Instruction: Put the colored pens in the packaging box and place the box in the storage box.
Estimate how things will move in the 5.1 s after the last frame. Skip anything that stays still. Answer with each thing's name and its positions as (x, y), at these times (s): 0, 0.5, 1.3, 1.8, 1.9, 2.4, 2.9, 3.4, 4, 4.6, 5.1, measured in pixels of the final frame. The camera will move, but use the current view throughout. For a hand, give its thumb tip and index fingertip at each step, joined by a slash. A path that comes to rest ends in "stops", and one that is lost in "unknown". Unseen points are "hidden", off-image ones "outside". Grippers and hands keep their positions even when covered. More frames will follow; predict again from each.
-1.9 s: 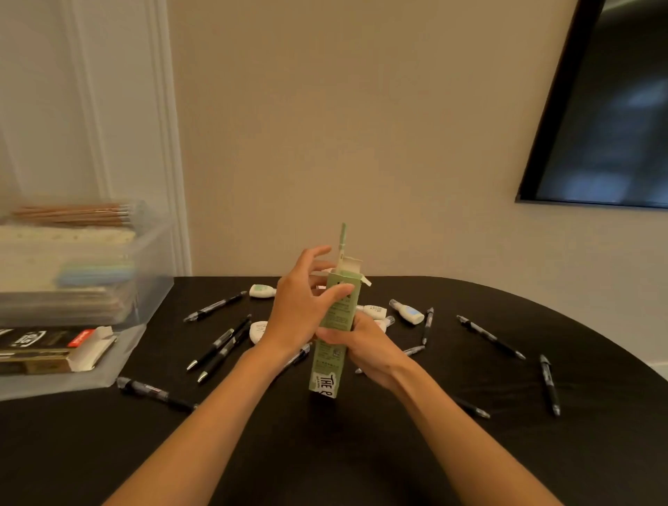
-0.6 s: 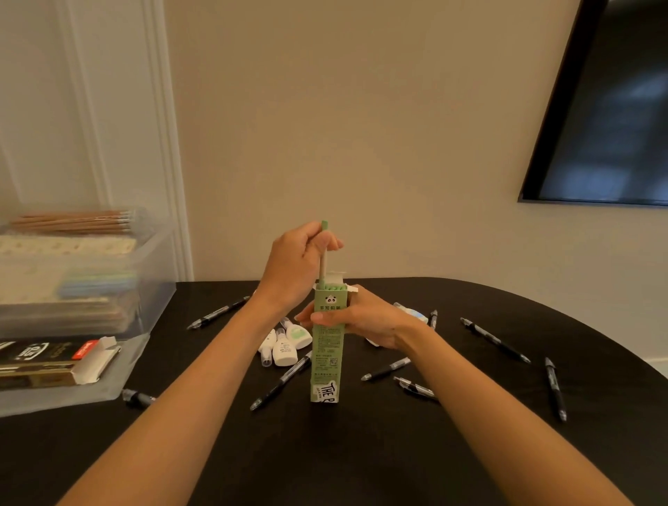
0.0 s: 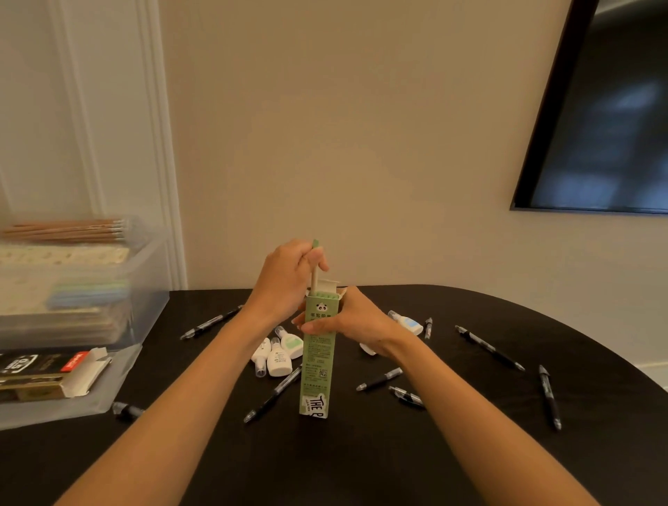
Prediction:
green pencil packaging box: (318, 354) (319, 355) (318, 357) (331, 349) (334, 347) (322, 341) (326, 340) (325, 340) (325, 339) (325, 338) (330, 336)
left hand: (319, 246)/(326, 270) (327, 273)/(326, 258) (316, 292)/(310, 264) (310, 296)/(305, 285) (303, 296)/(306, 289) (307, 285)/(321, 287) (312, 280)/(327, 285) (324, 280)/(330, 287) (316, 277)/(328, 283) (321, 276)/(331, 282) (323, 289)/(339, 298)
right hand: (302, 327)/(299, 314) (302, 340)/(296, 327) (307, 341)/(295, 327) (326, 309)/(325, 299) (326, 312)/(326, 299) (320, 314)/(311, 300) (347, 300)/(330, 284) (336, 283)/(330, 277) (336, 279)/(326, 273) (334, 283)/(325, 275) (342, 284)/(347, 284)

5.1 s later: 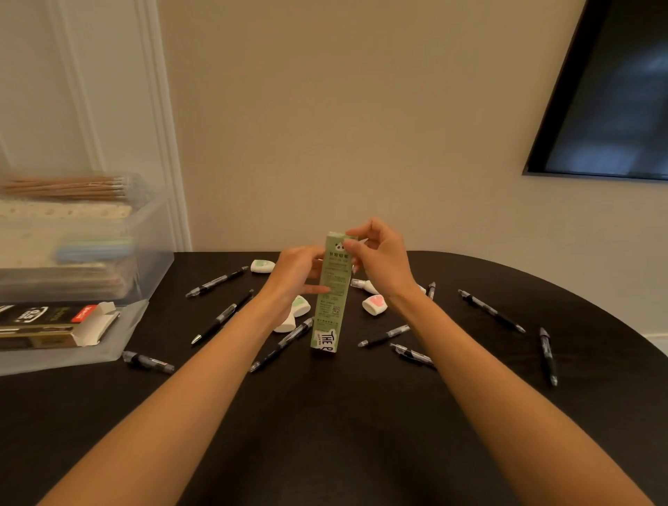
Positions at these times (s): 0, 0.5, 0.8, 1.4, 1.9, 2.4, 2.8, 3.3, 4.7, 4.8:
green pencil packaging box: (333, 292) (276, 224) (250, 144) (51, 193) (18, 219) (74, 227) (82, 230) (80, 230) (95, 141) (88, 147)
left hand: (326, 245)/(343, 254) (295, 224)/(291, 224) (258, 135)/(240, 163) (58, 208)/(81, 202) (31, 226)/(53, 211) (92, 211)/(106, 211) (108, 218)/(114, 216) (113, 230)/(124, 217) (107, 130)/(118, 129) (101, 133)/(113, 133)
right hand: (346, 241)/(351, 239) (317, 169)/(313, 174) (262, 126)/(272, 124) (93, 188)/(97, 176) (82, 220)/(77, 205) (126, 214)/(135, 222) (140, 218)/(144, 223) (139, 216)/(149, 223) (119, 108)/(105, 100) (109, 116)/(98, 107)

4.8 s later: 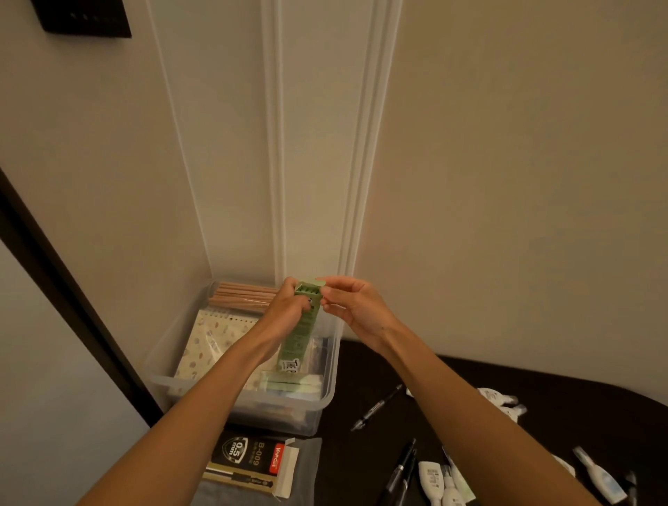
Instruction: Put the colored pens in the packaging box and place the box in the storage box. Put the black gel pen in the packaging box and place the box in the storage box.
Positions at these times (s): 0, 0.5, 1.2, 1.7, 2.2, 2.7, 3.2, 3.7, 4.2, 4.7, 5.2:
green pencil packaging box: (300, 327) (293, 331) (289, 331) (290, 330) (290, 332) (290, 335) (295, 327) (280, 337) (266, 358) stops
left hand: (308, 301)/(314, 289) (294, 283)/(314, 291) (287, 285)/(306, 291) (291, 284)/(295, 283) (291, 287)/(293, 292) (292, 292)/(287, 295) (298, 339)/(300, 309) (271, 342)/(282, 320) (279, 364)/(285, 340) (268, 360)/(277, 338) (274, 363)/(277, 355)
right hand: (320, 292)/(313, 285) (308, 294)/(304, 292) (299, 289)/(292, 281) (300, 288)/(294, 283) (297, 290)/(294, 287) (299, 294)/(295, 288) (313, 289)/(315, 291) (298, 329)/(297, 314) (301, 359)/(310, 349) (320, 360)/(319, 340) (319, 368)/(314, 359)

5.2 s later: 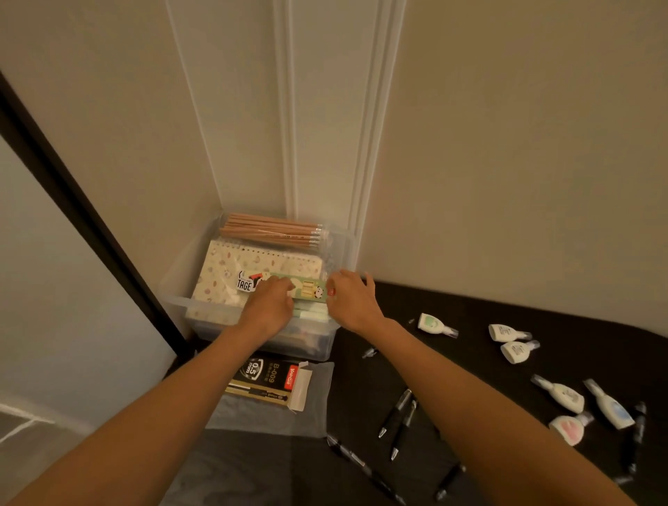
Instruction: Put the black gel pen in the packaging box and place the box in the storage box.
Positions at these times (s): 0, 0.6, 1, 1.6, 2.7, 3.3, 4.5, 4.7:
black and gold gel pen box: (259, 379) (250, 375) (283, 378) outside (359, 440) (380, 455) (381, 475) (388, 484)
black gel pen: (366, 469) (366, 469) (366, 469) (366, 469) (364, 460) (507, 475) (440, 488) hidden
left hand: (287, 291)/(290, 285) (286, 397)/(302, 346) (317, 396)/(327, 350) outside/(457, 488) (404, 464)/(392, 418) (444, 474)/(436, 412) (447, 505)/(445, 432) outside/(459, 444)
right hand: (333, 295)/(327, 287) (378, 375)/(369, 359) (359, 382)/(353, 386) (425, 496)/(417, 495) (372, 483)/(375, 469) (512, 471)/(498, 472) (451, 505)/(441, 491) (438, 505)/outside

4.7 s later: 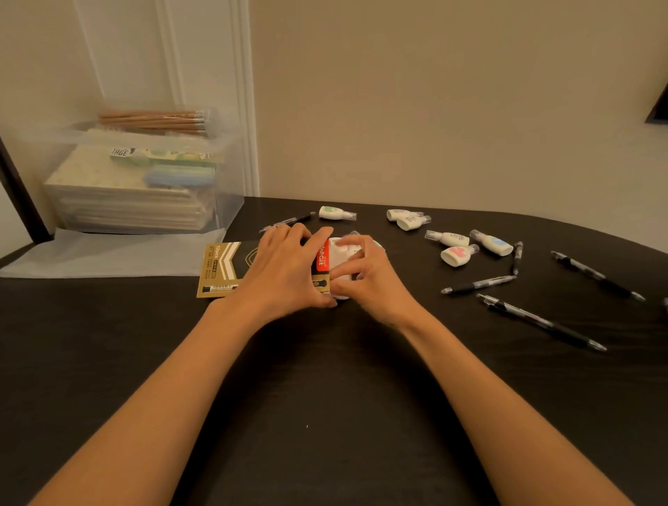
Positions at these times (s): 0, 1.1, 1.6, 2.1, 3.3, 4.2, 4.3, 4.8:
black and gold gel pen box: (265, 268) (239, 279) (263, 277) (266, 277) (179, 270) (200, 285) (198, 283) (236, 284)
black gel pen: hidden (368, 283) (341, 271) (339, 270) hidden hidden hidden hidden
black gel pen: (304, 256) (304, 256) (304, 256) (304, 256) (304, 256) (300, 262) (304, 259) (362, 249)
left hand: (343, 294)/(333, 217) (317, 289)/(296, 219) (342, 300)/(330, 222) (345, 297)/(332, 219) (265, 256)/(222, 214) (281, 276)/(245, 228) (278, 278)/(246, 226) (319, 298)/(304, 235)
right hand: (323, 287)/(318, 284) (372, 288)/(368, 285) (348, 267)/(343, 264) (336, 276)/(328, 266) (339, 268)/(319, 253) (293, 259)/(308, 257) (295, 260)/(309, 259) (348, 246)/(343, 242)

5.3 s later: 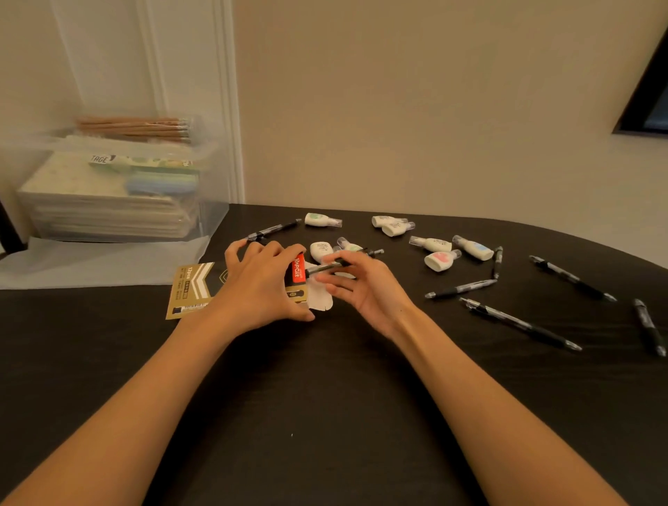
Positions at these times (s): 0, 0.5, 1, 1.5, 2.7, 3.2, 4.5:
black and gold gel pen box: (238, 286) (236, 286) (242, 288) (198, 279) (237, 287) (242, 292) (236, 273)
black gel pen: (336, 264) (309, 276) hidden hidden hidden hidden hidden
black gel pen: hidden hidden hidden hidden (347, 247) (320, 278) hidden
left hand: (322, 306)/(306, 236) (321, 305)/(297, 241) (326, 311)/(308, 247) (282, 282)/(248, 228) (320, 298)/(296, 250) (327, 308)/(305, 254) (315, 284)/(294, 257)
right hand: (336, 251)/(320, 253) (314, 273)/(303, 266) (300, 290)/(293, 281) (331, 274)/(314, 251) (338, 243)/(335, 241) (346, 266)/(336, 264) (290, 258)/(277, 254)

